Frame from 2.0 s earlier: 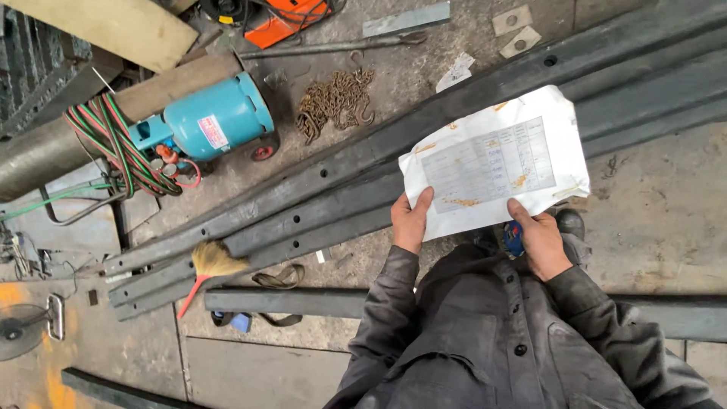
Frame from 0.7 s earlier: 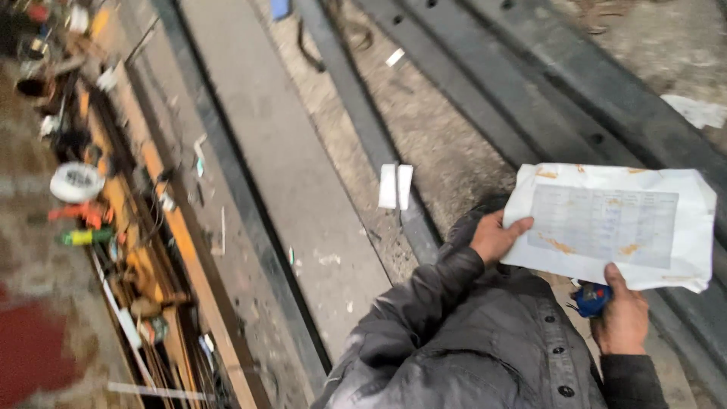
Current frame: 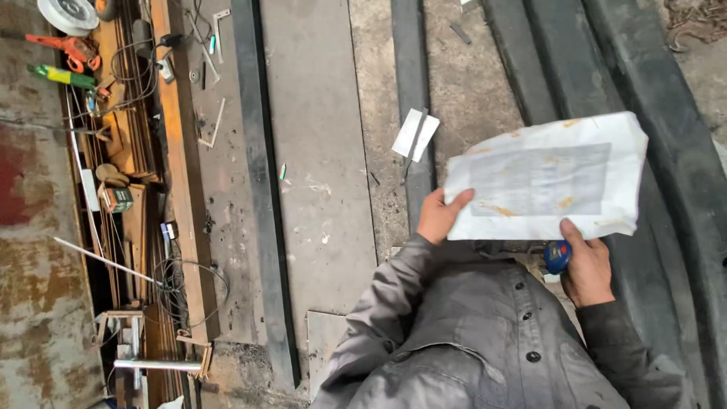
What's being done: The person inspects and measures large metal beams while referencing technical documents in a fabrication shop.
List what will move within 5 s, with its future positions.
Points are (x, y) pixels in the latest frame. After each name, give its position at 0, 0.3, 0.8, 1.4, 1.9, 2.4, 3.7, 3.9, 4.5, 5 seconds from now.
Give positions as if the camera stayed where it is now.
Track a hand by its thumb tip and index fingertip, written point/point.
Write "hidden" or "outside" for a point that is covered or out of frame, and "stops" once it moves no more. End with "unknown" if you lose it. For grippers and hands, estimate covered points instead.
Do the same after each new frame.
blue tape measure: (557, 256) (580, 263) (596, 268) (604, 271) (602, 275) stops
right hand: (570, 226)/(563, 225) (599, 232)/(585, 235) (621, 241)/(606, 240) (628, 245)/(616, 241) (626, 249)/(613, 246) (623, 253)/(610, 250) (630, 254)/(615, 246) (630, 254)/(617, 245) (631, 253)/(617, 244) (627, 253)/(611, 246)

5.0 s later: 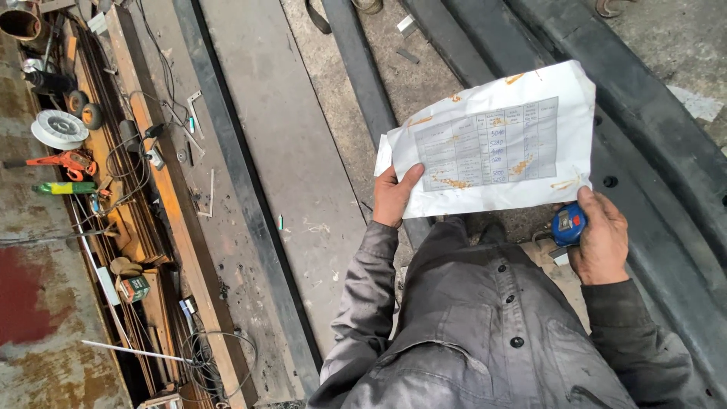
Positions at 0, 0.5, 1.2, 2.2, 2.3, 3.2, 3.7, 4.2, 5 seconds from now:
blue tape measure: (568, 224) (560, 224) (531, 224) (528, 224) stops
right hand: (585, 191)/(571, 189) (577, 192)/(563, 191) (541, 190)/(534, 179) (535, 191)/(533, 179) (536, 192)/(534, 179) (537, 194)/(535, 180) (536, 195)/(534, 181) stops

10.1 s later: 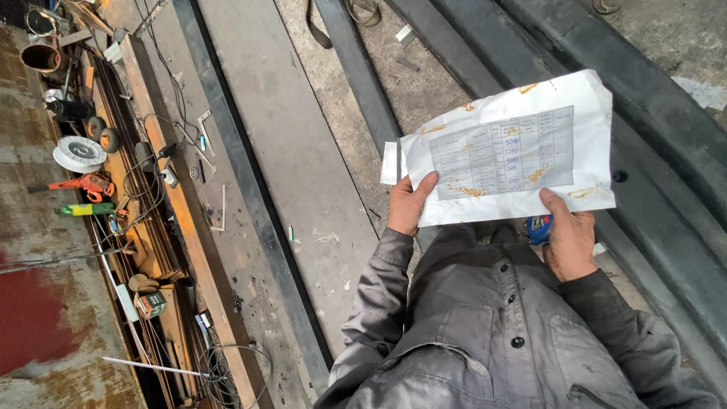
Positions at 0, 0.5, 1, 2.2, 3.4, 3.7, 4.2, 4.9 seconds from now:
stained paper sheet with printed table: (503, 152) (505, 153) (504, 154) (505, 154) (504, 156) (509, 155) (522, 158) (521, 158)
blue tape measure: (538, 228) (538, 229) (539, 230) (539, 231) (536, 233) (523, 236) stops
right hand: (547, 195)/(541, 184) (547, 196)/(543, 184) (547, 197)/(543, 185) (548, 198)/(545, 185) (545, 200)/(539, 191) (528, 203)/(525, 191) (518, 206)/(519, 193) (518, 205)/(519, 191)

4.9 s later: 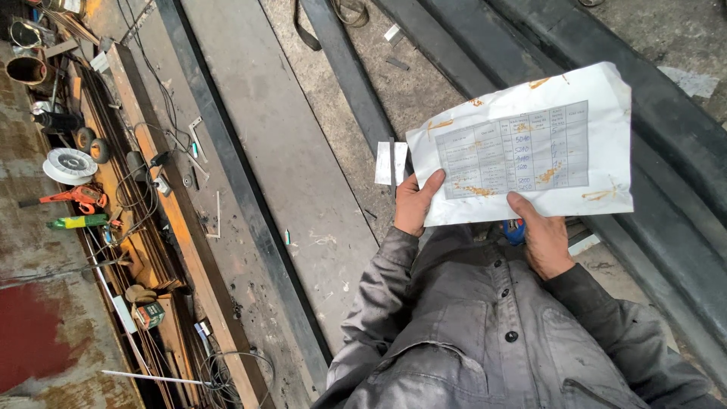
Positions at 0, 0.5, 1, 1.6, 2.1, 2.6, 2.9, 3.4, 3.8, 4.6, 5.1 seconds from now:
stained paper sheet with printed table: (516, 150) (527, 147) (524, 162) (506, 174) (438, 178) (292, 202) (304, 170) (357, 190) (367, 192) (384, 194) (393, 190)
blue tape measure: (515, 229) (522, 229) (521, 237) (508, 248) (480, 239) hidden hidden hidden hidden hidden hidden
left hand: (440, 177)/(443, 170) (449, 179)/(453, 176) (461, 199)/(463, 193) (454, 213)/(459, 214) (396, 220)/(406, 220) (283, 239)/(291, 236) (284, 208)/(292, 207) (318, 203)/(317, 204) (321, 185)/(322, 189) (342, 163)/(349, 163) (356, 152)/(364, 151)
right hand: (513, 198)/(515, 184) (519, 196)/(524, 181) (520, 202)/(525, 187) (505, 214)/(514, 195) (468, 209)/(481, 211) (416, 203)/(440, 197) (402, 197)/(410, 196) (407, 216)/(415, 217) (396, 270)/(401, 271) (345, 301)/(351, 292) (338, 289)/(344, 281)

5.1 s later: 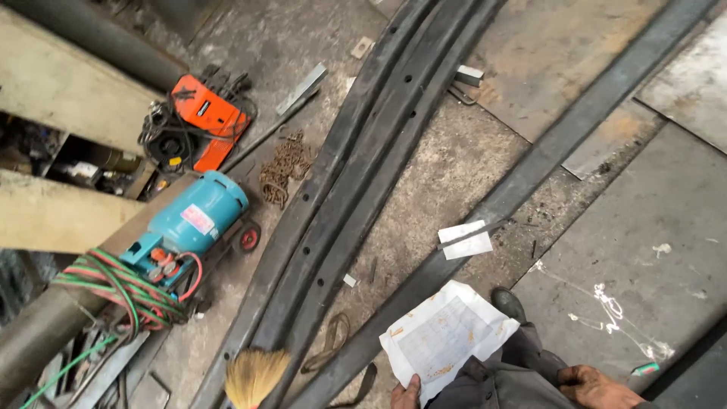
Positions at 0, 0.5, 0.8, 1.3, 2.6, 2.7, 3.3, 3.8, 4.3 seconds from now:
stained paper sheet with printed table: (446, 337) (433, 327) (442, 330) (416, 339) (394, 291) (393, 290) (392, 293) (408, 285) (416, 289)
long flat dark metal strip: (471, 235) (471, 235) (471, 235) (471, 235) (449, 235) (431, 250) (393, 287) (414, 277) (414, 277)
left hand: (415, 372)/(418, 367) (398, 360)/(402, 356) (401, 350)/(403, 350) (380, 355)/(382, 356) (367, 297)/(370, 301) (366, 297)/(369, 300) (367, 301)/(367, 303) (388, 309)/(378, 321) (407, 345)/(395, 357)
right hand: (563, 392)/(557, 387) (538, 403)/(531, 401) outside (502, 379)/(506, 377) (450, 244)/(454, 238) (436, 255)/(439, 248) (417, 276)/(420, 271) (484, 241)/(496, 245) (487, 239)/(495, 241)

